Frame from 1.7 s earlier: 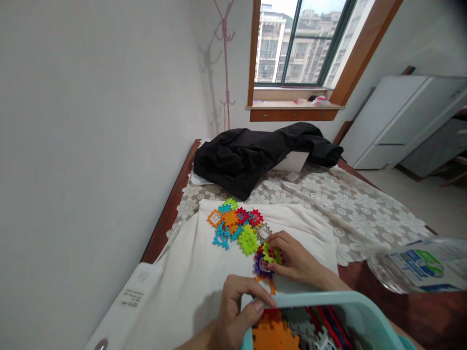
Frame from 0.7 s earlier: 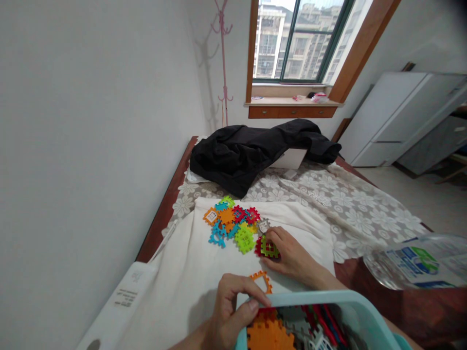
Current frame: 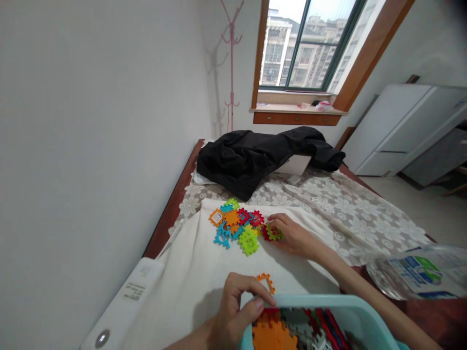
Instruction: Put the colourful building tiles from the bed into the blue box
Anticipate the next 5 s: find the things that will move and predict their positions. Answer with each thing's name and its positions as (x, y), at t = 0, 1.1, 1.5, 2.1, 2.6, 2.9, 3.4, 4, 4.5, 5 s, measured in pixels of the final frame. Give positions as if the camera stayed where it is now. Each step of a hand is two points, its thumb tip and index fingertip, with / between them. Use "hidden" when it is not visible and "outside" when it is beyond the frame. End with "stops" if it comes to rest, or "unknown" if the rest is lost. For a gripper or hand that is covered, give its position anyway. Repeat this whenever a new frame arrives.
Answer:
light blue plastic box: (320, 329) (317, 325) (317, 325) (317, 324) (316, 325) (317, 327) (319, 334) (319, 337) (320, 335) (319, 340)
stack of green, purple and red tiles: (271, 231) (252, 246) (260, 251) (259, 218) (262, 225) (260, 229) (293, 246) (308, 237) (273, 243) (330, 306)
right hand: (274, 242)/(269, 232) (255, 259)/(247, 247) (264, 261)/(257, 249) (262, 228)/(256, 215) (259, 235)/(263, 225) (259, 238)/(264, 228) (297, 254)/(289, 243) (312, 253)/(309, 235) (282, 257)/(277, 239) (333, 320)/(316, 279)

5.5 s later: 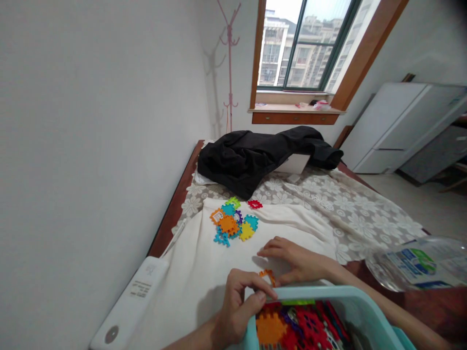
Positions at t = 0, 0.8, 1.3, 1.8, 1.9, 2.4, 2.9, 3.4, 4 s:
light blue plastic box: (318, 323) (303, 306) stops
orange window-frame tile: (267, 277) (288, 236) (286, 235) (275, 234) (275, 233) (274, 237) (271, 230) (270, 227) (269, 226)
small white window insert: hidden hidden hidden hidden (319, 199) (321, 202) (333, 201) (281, 220) (280, 229)
left hand: (261, 296)/(270, 294) (244, 247)/(258, 248) (284, 248)/(277, 234) (271, 230)/(269, 234) (272, 230)/(268, 231) (273, 237)/(274, 233) (275, 237)/(272, 225) (273, 231)/(267, 222) (272, 231)/(265, 220)
right hand: (275, 283)/(263, 263) (279, 229)/(274, 229) (277, 227)/(269, 221) (306, 204)/(299, 201) (314, 197)/(311, 192) (319, 204)/(317, 198) (328, 197)/(324, 194) (281, 221)/(276, 217) (281, 242)/(280, 239)

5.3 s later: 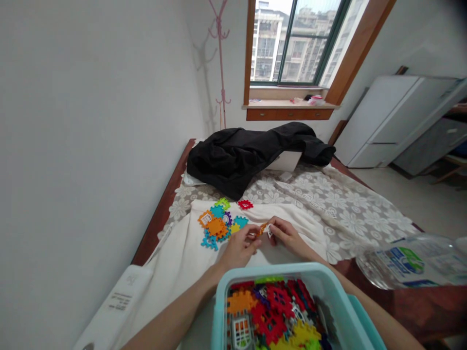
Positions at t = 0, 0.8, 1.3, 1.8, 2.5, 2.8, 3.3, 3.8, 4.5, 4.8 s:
left hand: (261, 242)/(261, 230) (258, 241)/(256, 222) (261, 236)/(257, 223) (262, 238)/(262, 226) (260, 231)/(261, 228) (261, 235)/(256, 227) (263, 242)/(260, 226) stops

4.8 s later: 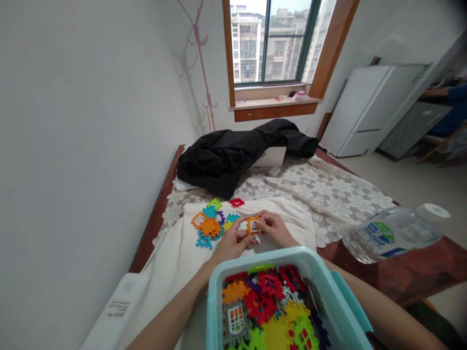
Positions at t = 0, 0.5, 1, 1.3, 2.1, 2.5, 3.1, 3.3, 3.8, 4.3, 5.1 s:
orange window-frame tile: (252, 225) (250, 225) (248, 224) (248, 223) (254, 224) (255, 225) (249, 221) (249, 223) (309, 308) stops
small white window insert: (254, 226) (252, 226) (250, 226) (248, 224) (250, 229) (253, 230) (249, 224) (245, 227) (280, 314) stops
left hand: (256, 237)/(251, 219) (255, 235)/(251, 219) (254, 233)/(251, 219) (254, 230)/(249, 218) (255, 233)/(252, 221) (256, 234)/(253, 223) (250, 225)/(244, 220) (250, 225)/(245, 221) (255, 243)/(260, 245) (248, 240)/(254, 234) (219, 220)/(222, 223)
right hand: (255, 223)/(257, 228) (253, 223)/(259, 231) (252, 226)/(260, 232) (252, 229)/(259, 228) (252, 228)/(255, 226) (252, 229)/(255, 230) (257, 219)/(257, 222) (255, 222)/(258, 224) (279, 221)/(274, 232) (244, 215)/(237, 202) (237, 222)/(231, 217)

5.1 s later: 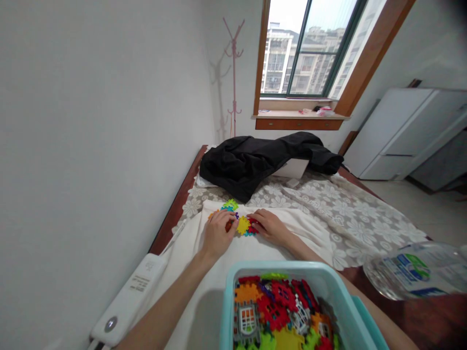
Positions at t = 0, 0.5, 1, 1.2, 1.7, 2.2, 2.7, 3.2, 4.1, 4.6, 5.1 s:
bunch of red, yellow and blue tiles: (247, 227) (253, 229) (275, 231) (285, 283) (301, 292) stops
bunch of blue, orange and purple tiles: (231, 226) (231, 226) (231, 226) (231, 226) (235, 235) (235, 238) (240, 228) (241, 236) stops
left hand: (237, 220)/(239, 223) (239, 226)/(240, 217) (221, 224)/(228, 213) (224, 217)/(226, 210) (220, 213)/(220, 210) (217, 210)/(219, 209) (227, 221)/(230, 214) (229, 224)/(233, 214) (229, 224)/(232, 209) (232, 226)/(232, 218) (226, 225)/(232, 216)
right hand: (253, 225)/(247, 219) (254, 229)/(254, 222) (275, 230)/(270, 221) (288, 248)/(265, 242) (240, 252)/(232, 238) (241, 247)/(233, 237) (248, 229)/(242, 217) (241, 248)/(236, 233) (241, 251)/(234, 228) (242, 252)/(236, 230) (244, 246)/(238, 233)

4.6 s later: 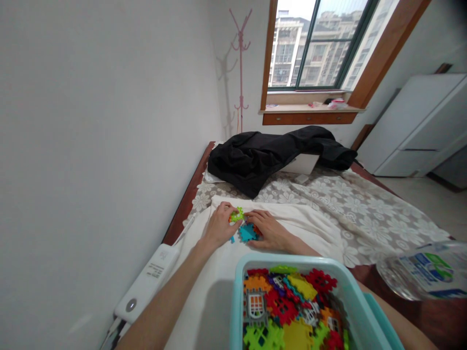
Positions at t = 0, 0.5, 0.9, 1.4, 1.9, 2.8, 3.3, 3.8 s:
light blue plastic box: (304, 308) (304, 308) (304, 308) (304, 308) (304, 308) (304, 308) (304, 318) (288, 282)
bunch of orange, green and blue tiles: (236, 217) (234, 219) (238, 223) (241, 224) (233, 216) (279, 326) (259, 301) (259, 301)
bunch of blue, orange and purple tiles: (249, 231) (249, 232) (251, 235) (255, 235) (259, 229) (332, 309) (316, 287) (316, 287)
left hand: (240, 220)/(240, 212) (233, 219)/(239, 210) (244, 222)/(243, 219) (247, 222)/(242, 219) (242, 212)/(237, 216) outside/(316, 317) outside unknown
right hand: (250, 245)/(244, 224) (251, 239)/(246, 227) (252, 240)/(246, 232) (255, 239)/(253, 234) (258, 233)/(260, 233) outside/(318, 295) (404, 341)/(353, 320) (354, 291)/(325, 276)

